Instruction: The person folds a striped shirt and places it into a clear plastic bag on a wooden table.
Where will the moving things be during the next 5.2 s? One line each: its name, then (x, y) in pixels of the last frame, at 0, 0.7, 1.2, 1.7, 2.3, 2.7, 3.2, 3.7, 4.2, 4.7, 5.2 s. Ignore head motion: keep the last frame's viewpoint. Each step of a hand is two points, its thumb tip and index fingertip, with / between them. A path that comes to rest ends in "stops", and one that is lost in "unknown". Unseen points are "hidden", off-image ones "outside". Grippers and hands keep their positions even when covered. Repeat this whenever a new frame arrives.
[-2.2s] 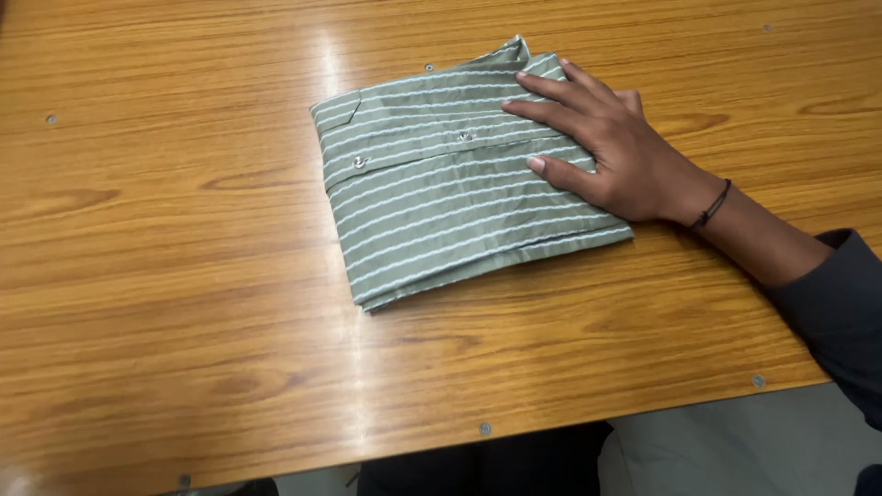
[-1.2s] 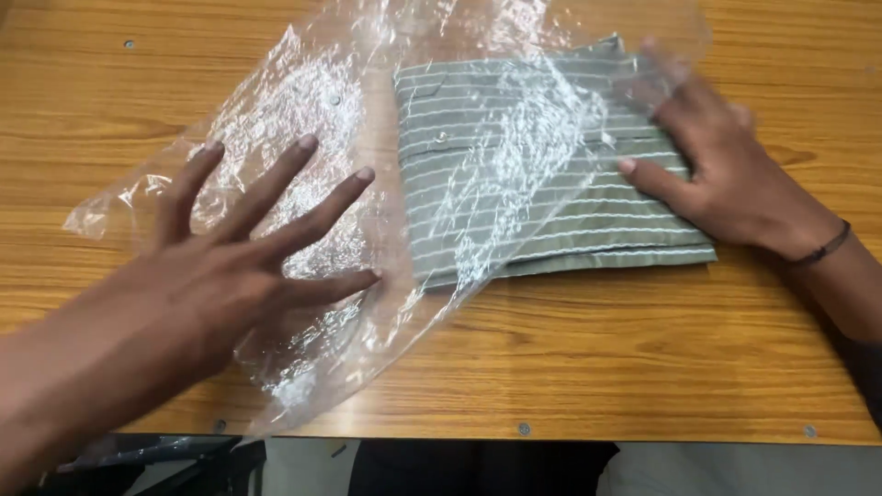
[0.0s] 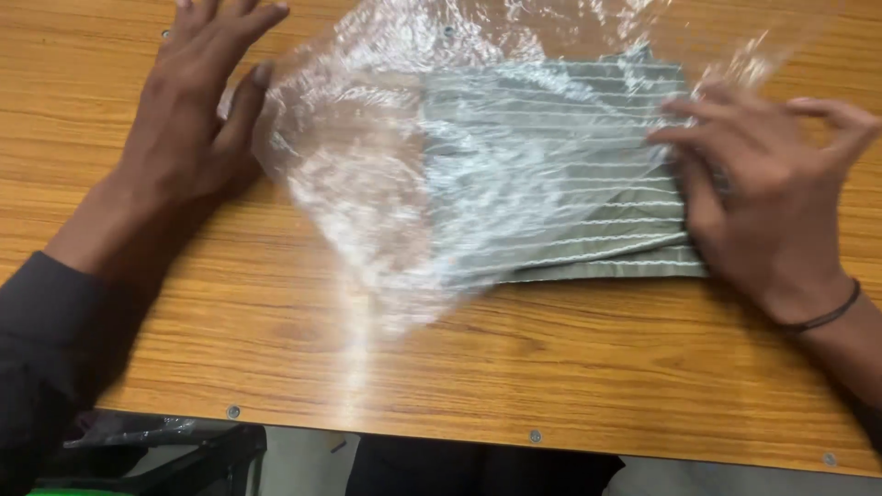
folded green striped shirt: (558, 172) (558, 172) (558, 172) (600, 170) (801, 117) (779, 116) stops
clear plastic bag: (496, 124) (592, 95) (463, 106) (378, 88) (241, 194) (298, 194) (347, 188) (389, 205) (364, 183) (364, 185) (385, 247)
left hand: (277, 81)/(287, 13) (360, 93)/(340, 35) (390, 267)/(431, 133) (390, 214)/(371, 106) (393, 219)/(376, 108) (405, 229)/(431, 131) (415, 215)/(398, 173) (477, 218)/(480, 149) (503, 204)/(519, 161) (497, 201)/(520, 156) (489, 369)/(519, 201)
right hand: (677, 153)/(659, 144) (603, 232)/(600, 213) (659, 193)/(750, 106) (587, 298)/(573, 176) (666, 207)/(755, 118) (640, 185)/(656, 100) (639, 187)/(647, 106) (672, 170)/(675, 93) (657, 182)/(677, 99) (654, 182)/(696, 88) (616, 225)/(627, 214)

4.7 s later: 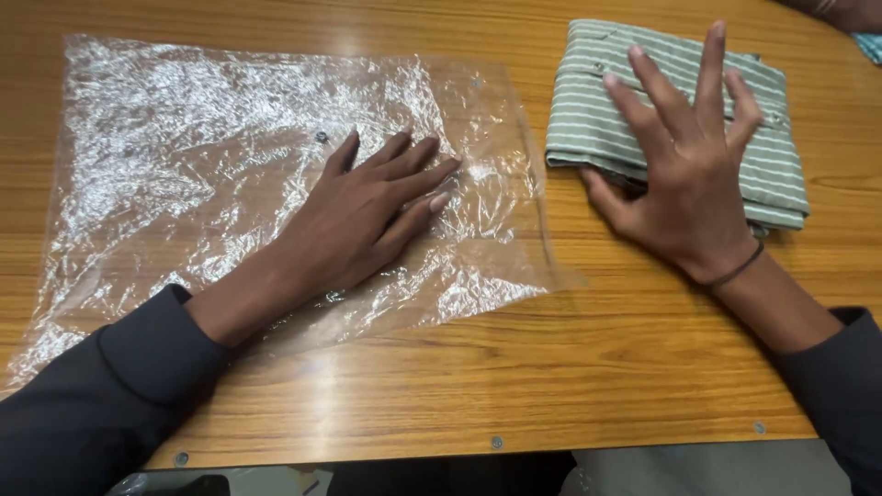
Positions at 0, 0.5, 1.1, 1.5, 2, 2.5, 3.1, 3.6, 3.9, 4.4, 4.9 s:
folded green striped shirt: (675, 121) (675, 121) (675, 121) (675, 121) (675, 121) (675, 121) (645, 110) (618, 119) (608, 121) (591, 146) (589, 168)
clear plastic bag: (296, 196) (320, 257) (296, 148) (312, 136) (299, 179) (284, 178) (275, 168) (285, 179) (258, 184) (283, 187) (312, 178)
left hand: (433, 203)/(453, 159) (418, 369)/(431, 200) (295, 396)/(304, 323) (369, 220)/(363, 106) (397, 232)/(384, 152) (429, 225)/(438, 152) (399, 174)/(427, 122) (403, 169)/(427, 114) (425, 217)/(428, 155) (442, 208)/(454, 153) (470, 299)/(495, 191)
right hand: (582, 176)/(606, 85) (541, 218)/(547, 207) (546, 9)/outside (511, 149)/(505, 126) (575, 188)/(609, 73) (587, 173)/(585, 94) (654, 122)/(623, 79) (594, 163)/(584, 119) (600, 158)/(586, 123) (512, 218)/(514, 160) (652, 126)/(706, 65)

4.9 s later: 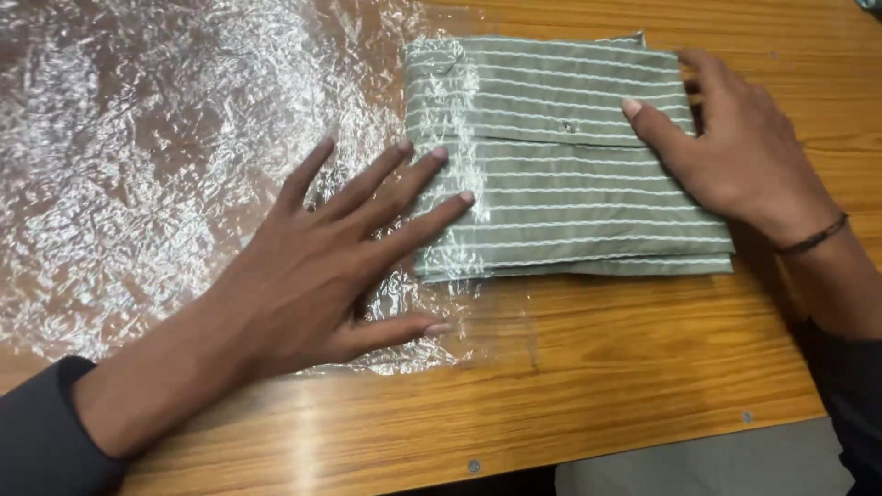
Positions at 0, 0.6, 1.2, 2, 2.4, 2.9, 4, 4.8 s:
folded green striped shirt: (565, 158) (549, 157) (531, 134) (419, 141) (368, 175) (423, 71) (454, 71) (462, 49)
clear plastic bag: (241, 179) (255, 169) (209, 179) (227, 176) (230, 181) (412, 87) (458, 113) (460, 93)
left hand: (432, 324)/(460, 197) (439, 300)/(474, 195) (447, 294)/(482, 194) (449, 286)/(509, 217) (457, 343)/(539, 280) (444, 329)/(489, 213) (325, 202)/(385, 162) (358, 216)/(388, 133)
right hand: (636, 115)/(697, 45) (642, 114)/(643, 61) (618, 118)/(649, 32) (525, 125)/(538, 65) (533, 202)/(523, 115) (534, 147)/(553, 117) (504, 338)/(501, 259) (559, 173)/(546, 86)

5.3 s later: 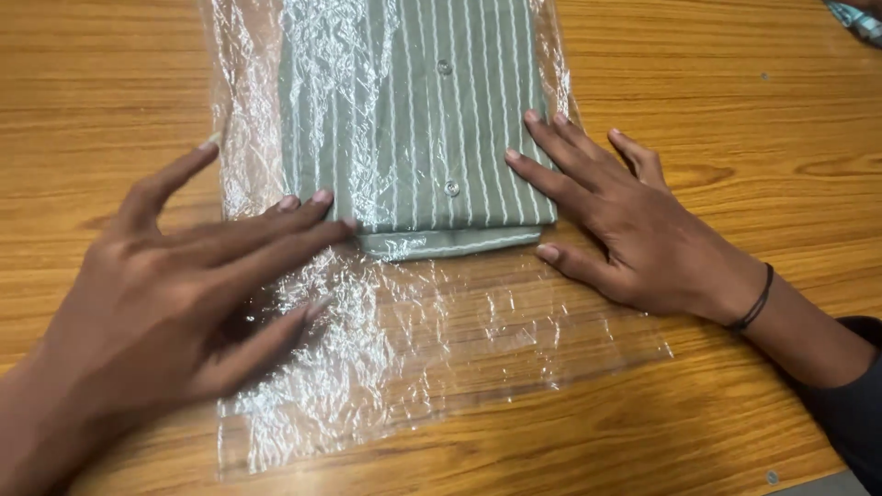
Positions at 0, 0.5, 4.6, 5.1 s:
folded green striped shirt: (413, 110) (446, 113) stops
clear plastic bag: (420, 165) (447, 168) stops
left hand: (319, 324)/(346, 235) (328, 319)/(359, 205) (352, 275)/(375, 189) (362, 273)/(390, 190)

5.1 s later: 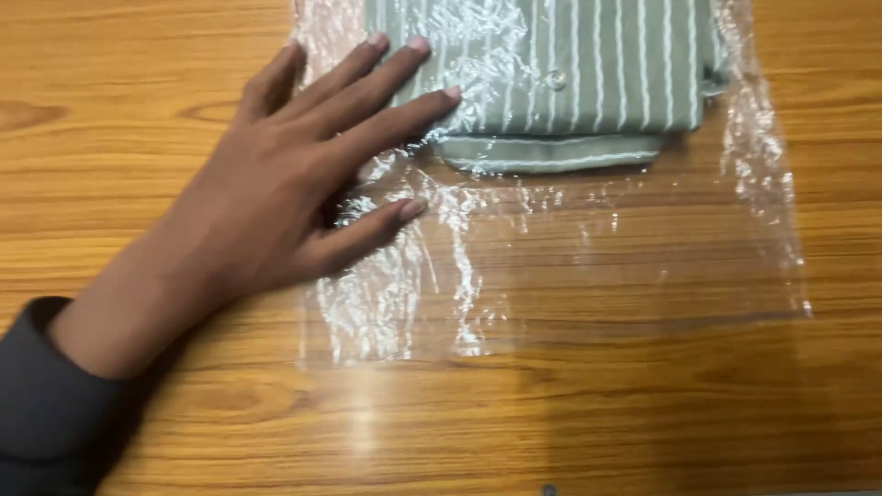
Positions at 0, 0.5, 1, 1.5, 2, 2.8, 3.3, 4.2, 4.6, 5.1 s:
folded green striped shirt: (551, 62) (551, 62) (551, 62) (551, 62) (528, 10) (530, 59) (564, 173) (550, 312) (492, 267) (502, 254)
clear plastic bag: (544, 124) (544, 124) (544, 124) (544, 124) (531, 70) (458, 82) (543, 156) (585, 220) (509, 200) (520, 190)
left hand: (406, 210)/(444, 104) (404, 219)/(439, 113) (395, 160)/(410, 58) (419, 159)/(423, 52) (432, 246)/(451, 126) (248, 79)/(210, 28) (188, 45)/outside outside outside (292, 18)/outside

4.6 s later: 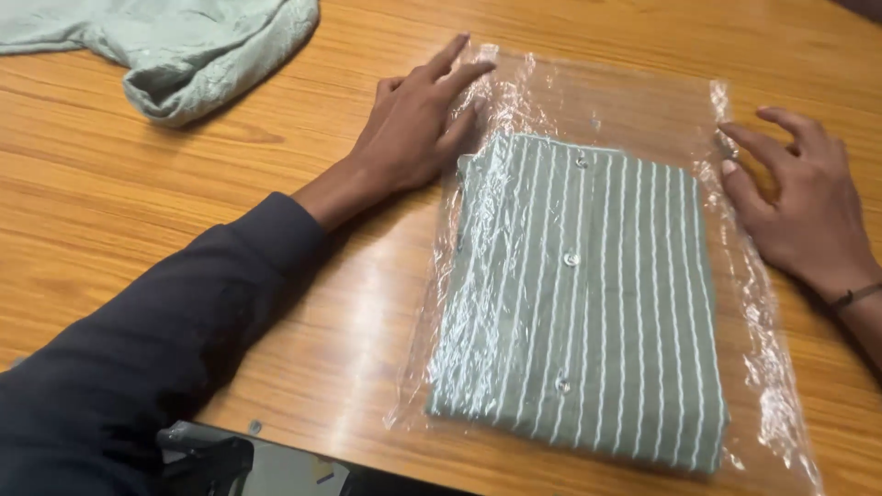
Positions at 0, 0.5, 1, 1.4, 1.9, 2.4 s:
left hand: (476, 109)/(482, 62) (487, 129)/(490, 85) (486, 121)/(491, 79) (486, 121)/(491, 80) (487, 126)/(493, 86) (485, 127)/(491, 92)
right hand: (734, 170)/(751, 115) (746, 166)/(739, 131) (760, 158)/(752, 127) (765, 158)/(757, 126) (764, 158)/(756, 128) (765, 166)/(753, 137)

